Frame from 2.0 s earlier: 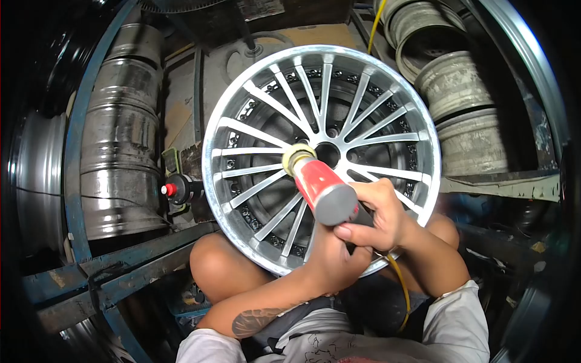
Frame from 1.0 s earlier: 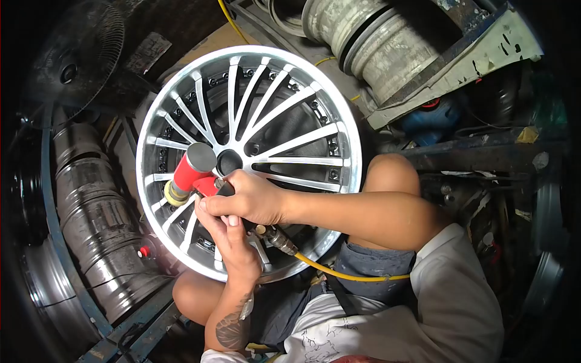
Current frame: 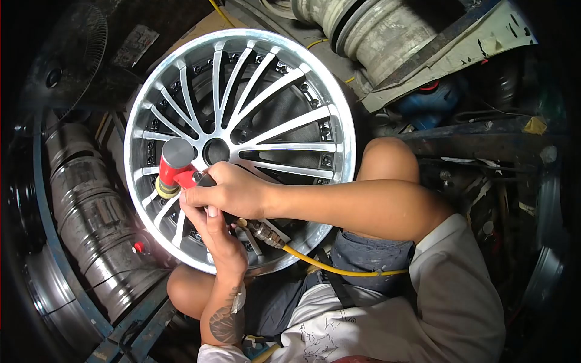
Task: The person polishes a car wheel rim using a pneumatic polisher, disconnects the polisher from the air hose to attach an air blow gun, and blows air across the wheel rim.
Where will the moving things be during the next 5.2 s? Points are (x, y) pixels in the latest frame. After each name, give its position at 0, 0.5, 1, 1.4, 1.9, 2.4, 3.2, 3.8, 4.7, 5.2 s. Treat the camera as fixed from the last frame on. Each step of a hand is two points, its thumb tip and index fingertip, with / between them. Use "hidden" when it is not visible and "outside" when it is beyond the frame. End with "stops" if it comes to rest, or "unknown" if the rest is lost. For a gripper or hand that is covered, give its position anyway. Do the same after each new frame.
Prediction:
red and black pneumatic polisher: (182, 174) (185, 172) (187, 170) (187, 169) (184, 176) (185, 175) (190, 174) (216, 135) (200, 159) (240, 50)
yellow air hose: (329, 269) (330, 268) (332, 267) (321, 270) (318, 275) (321, 275) (342, 280) (385, 284) (379, 291) (287, 258)
left hand: (207, 205)/(196, 183) (210, 202)/(196, 178) (212, 200)/(202, 179) (213, 199)/(200, 174) (206, 203)/(187, 178) (212, 206)/(188, 179) (184, 220)/(173, 178) (266, 71)/(234, 23) (186, 129)/(180, 111) (249, 199)/(245, 197)
right hand: (185, 198)/(206, 211) (193, 195)/(209, 208) (190, 191)/(203, 200) (191, 189)/(203, 201) (192, 195)/(196, 200) (190, 196)/(199, 203) (186, 205)/(183, 203) (223, 160)/(199, 191) (202, 184)/(194, 208) (231, 40)/(228, 62)

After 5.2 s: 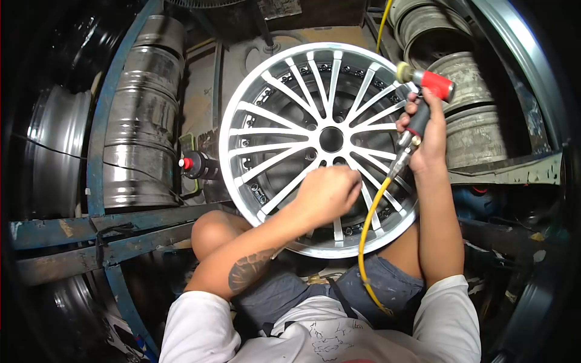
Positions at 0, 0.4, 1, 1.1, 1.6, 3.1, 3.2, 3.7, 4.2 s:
red and black pneumatic polisher: (427, 98) (425, 87) (422, 86) (420, 88) (426, 88) (427, 83) (428, 87) (432, 91) (441, 94)
yellow air hose: (361, 245) (359, 235) (362, 235) (363, 236) (360, 239) (398, 241) (399, 245) stops
left hand: (357, 187)/(351, 184) (357, 206)/(351, 202) (356, 212)/(355, 207) (357, 212)/(357, 207) (353, 213)/(354, 206) (361, 244)/(367, 236) (365, 248)/(368, 242) (354, 295)/(358, 289) (359, 285)/(361, 281)
right hand: (427, 89)/(414, 97) (423, 77)/(415, 86) (421, 79)/(408, 82) (421, 79)/(407, 84) (423, 82)/(413, 88) (436, 80)/(409, 74) (436, 82)/(409, 78) (438, 89)/(412, 82) (443, 92)/(420, 82)

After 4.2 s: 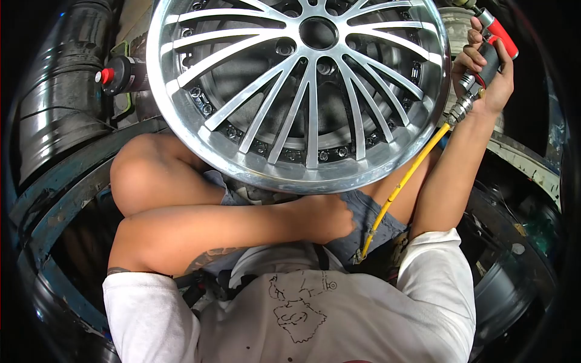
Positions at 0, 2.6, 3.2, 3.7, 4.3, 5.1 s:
red and black pneumatic polisher: (493, 45) hidden (453, 98) (454, 93) (476, 80) (477, 37)
yellow air hose: (396, 192) hidden (410, 196) (408, 195) (414, 190) (403, 193)

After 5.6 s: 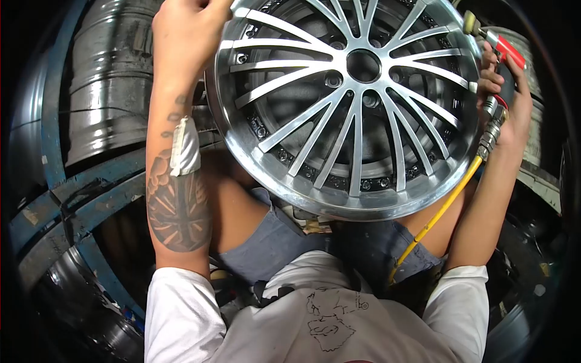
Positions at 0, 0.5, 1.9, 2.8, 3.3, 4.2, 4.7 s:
red and black pneumatic polisher: (504, 62) (501, 54) (498, 53) (493, 50) (485, 47) (489, 77) (187, 132)
yellow air hose: (431, 224) (410, 208) (418, 224) (414, 225) (410, 223) (348, 273) (279, 304)
left hand: outside/(230, 9) outside (388, 163)/(406, 113) (410, 150)/(422, 99) (425, 201)/(440, 154) (453, 169)/(447, 163) (226, 168)/(235, 172)
right hand: (507, 60)/(481, 42) (498, 44)/(479, 33) (494, 49)/(473, 38) (487, 49)/(464, 38) (480, 47)/(459, 37) (492, 104)/(460, 42) (438, 278)/(445, 261)

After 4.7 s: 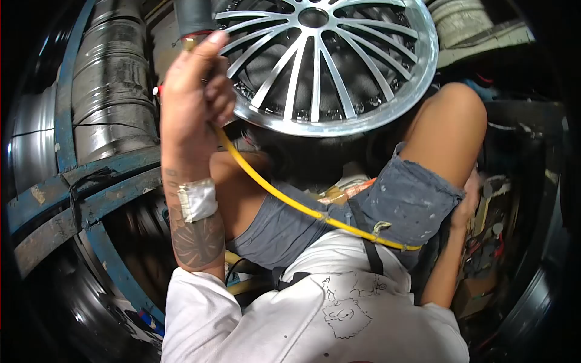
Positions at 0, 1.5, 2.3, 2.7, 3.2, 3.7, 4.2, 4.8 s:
red and black pneumatic polisher: (194, 16) (140, 82) (137, 83) (134, 85) (128, 80) (138, 76) (139, 89) (141, 90)
yellow air hose: (300, 207) (208, 212) (204, 218) (224, 214) (244, 232) (250, 229) (238, 229) (235, 228)
left hand: (217, 36)/(224, 50) (157, 96)/(161, 99) (157, 103)/(162, 105) (154, 97)/(156, 100) (151, 107)/(160, 104) (158, 102)/(168, 101) (156, 103)/(166, 105) (157, 104)/(167, 106)
right hand: (470, 182)/(469, 166) (308, 69)/(301, 25) (289, 67)/(273, 33) unknown

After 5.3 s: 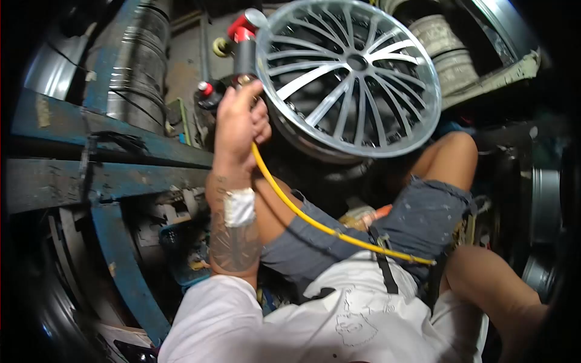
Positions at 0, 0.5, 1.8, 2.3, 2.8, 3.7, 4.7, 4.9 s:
red and black pneumatic polisher: (244, 44) (234, 41) (357, 1) (407, 31) (420, 42) (416, 41) (424, 53) (428, 47)
yellow air hose: (320, 226) (316, 227) (411, 183) (404, 159) (393, 134) (389, 140) (389, 141) (391, 134)
left hand: (256, 81)/(261, 86) (255, 81)/(249, 89) (378, 61)/(368, 51) (412, 75)/(408, 60) (417, 76)/(416, 66) (414, 78)/(407, 68) (419, 95)/(416, 85) (425, 89)/(420, 79)

